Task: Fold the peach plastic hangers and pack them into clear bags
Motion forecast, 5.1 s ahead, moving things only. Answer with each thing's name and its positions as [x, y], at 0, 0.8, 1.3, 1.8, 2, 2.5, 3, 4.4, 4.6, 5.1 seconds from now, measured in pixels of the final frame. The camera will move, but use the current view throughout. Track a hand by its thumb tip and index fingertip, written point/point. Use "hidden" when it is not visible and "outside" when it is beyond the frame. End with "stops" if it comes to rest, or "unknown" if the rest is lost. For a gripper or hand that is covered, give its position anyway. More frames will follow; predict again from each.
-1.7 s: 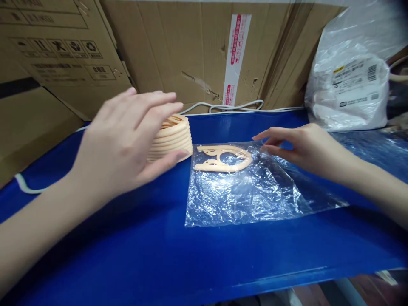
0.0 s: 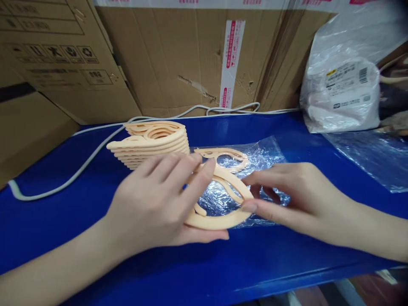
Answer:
clear plastic bag: [255, 174] [255, 174] [255, 174] [246, 191] [246, 188] [245, 190] [246, 190] hidden [246, 192] [247, 191]
peach folding hanger: [207, 196] [226, 188] [247, 186] [312, 163] [284, 178] [298, 190] [303, 190] [275, 201] [273, 201] [261, 200]
left hand: [228, 235]/[212, 163] [225, 217]/[210, 160] [224, 224]/[219, 162] [214, 220]/[212, 163] stops
right hand: [242, 206]/[247, 201] [240, 213]/[227, 167] [257, 208]/[232, 170] [308, 182]/[280, 149] [295, 197]/[261, 161] [312, 207]/[271, 173] [315, 212]/[274, 167] [282, 198]/[249, 163] [268, 186]/[242, 159] [282, 198]/[250, 162]

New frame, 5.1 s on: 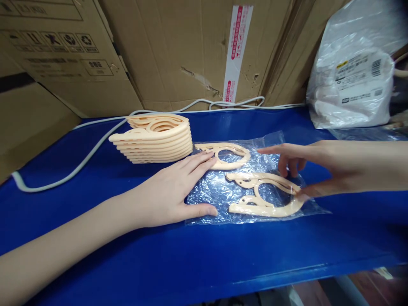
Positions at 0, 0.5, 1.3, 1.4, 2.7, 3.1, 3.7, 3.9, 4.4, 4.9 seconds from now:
peach folding hanger: [266, 194] [241, 191] [234, 191] [233, 191] [230, 193] stops
peach folding hanger: [151, 127] [151, 127] [151, 127] [151, 127] hidden [156, 125] [156, 126] [157, 126] [212, 185] [219, 184]
left hand: [219, 214]/[216, 159] [220, 224]/[216, 159] [219, 222]/[216, 159] [219, 221]/[216, 159] [201, 171]/[197, 105] [171, 131]/[154, 108] [178, 140]/[162, 116] [179, 144]/[160, 113] [222, 221]/[214, 157] [223, 217]/[220, 153]
right hand: [288, 192]/[256, 155] [274, 195]/[244, 151] [269, 194]/[240, 160] [269, 191]/[240, 159] [266, 149]/[259, 111] [264, 160]/[256, 114] [265, 164]/[253, 123] [265, 163]/[252, 123] [269, 247]/[226, 209] [260, 207]/[238, 201]

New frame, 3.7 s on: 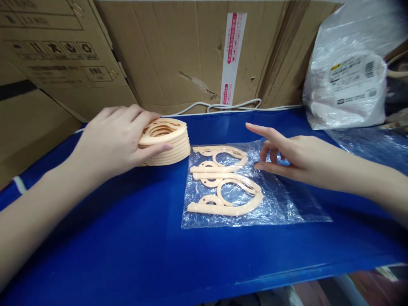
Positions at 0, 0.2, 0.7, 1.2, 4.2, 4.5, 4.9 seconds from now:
peach folding hanger: [153, 131] [153, 131] [206, 187] [213, 187] [258, 167] [256, 182] [257, 182]
left hand: [173, 144]/[158, 120] [174, 147]/[156, 118] [216, 223]/[207, 160] [217, 219]/[213, 156] [212, 202]/[214, 167] stops
right hand: [258, 166]/[246, 127] [258, 165]/[246, 127] [257, 247]/[217, 210] [250, 209]/[229, 203] [269, 178]/[260, 155] [257, 172]/[243, 145] [261, 182]/[241, 144]

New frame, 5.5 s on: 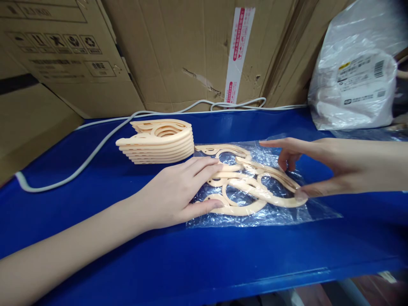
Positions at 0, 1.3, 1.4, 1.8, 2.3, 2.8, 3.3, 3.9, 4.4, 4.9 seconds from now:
left hand: [221, 202]/[223, 169] [188, 169]/[177, 176] [190, 171]/[182, 175] [191, 171]/[187, 175] [190, 173]/[191, 168] [192, 172]/[188, 173] [196, 174]/[186, 182] [198, 180]/[186, 187] [189, 156]/[178, 160] [190, 153]/[173, 106]

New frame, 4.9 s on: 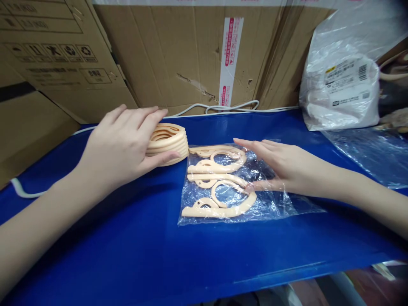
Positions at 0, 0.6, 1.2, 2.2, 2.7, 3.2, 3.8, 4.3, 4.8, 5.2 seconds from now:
peach folding hanger: [156, 135] [154, 136] [201, 186] [222, 182] [222, 191] [309, 154] [280, 176] [266, 184] [250, 191] [228, 194]
left hand: [178, 157]/[164, 113] [172, 154]/[159, 123] [215, 221]/[202, 160] [212, 204]/[204, 156] [219, 214]/[215, 161] [180, 204]/[148, 203] [188, 218]/[162, 220] stops
right hand: [246, 190]/[234, 139] [262, 150]/[247, 135] [244, 225]/[214, 191] [247, 187]/[227, 146] [232, 216]/[214, 176] [316, 150]/[290, 126] [302, 187]/[265, 151] [280, 197]/[245, 161] [283, 194]/[249, 160] [264, 202]/[233, 166]

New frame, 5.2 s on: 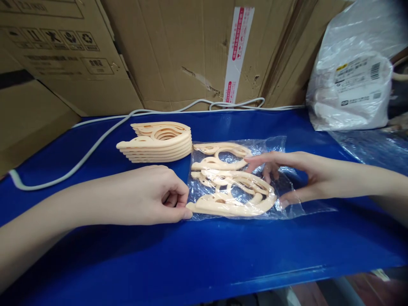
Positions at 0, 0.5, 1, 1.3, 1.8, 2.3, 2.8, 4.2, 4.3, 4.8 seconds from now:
clear plastic bag: [252, 181] [253, 180] [252, 175] [252, 168] [251, 168] [251, 168] [253, 170] [262, 157] stops
peach folding hanger: [236, 192] [231, 191] [229, 187] [231, 181] stops
peach folding hanger: [155, 134] [155, 134] [155, 134] [155, 134] [155, 134] [155, 134] [155, 134] [203, 172] [212, 188] [224, 188]
left hand: [193, 215]/[166, 219] [191, 217]/[173, 219] [187, 211]/[172, 213] [197, 203]/[172, 208] [192, 203]/[173, 208] [182, 211]/[165, 218] [172, 131]/[155, 105] [222, 210]/[202, 147] [236, 233]/[214, 161] [229, 230]/[224, 158]
right hand: [274, 202]/[243, 163] [267, 207]/[238, 162] [258, 200]/[240, 158] [261, 193]/[244, 154] [264, 185]/[243, 158] [264, 184]/[243, 156] [272, 169]/[253, 137] [280, 218]/[243, 184] [277, 241]/[234, 202] [276, 218]/[245, 181]

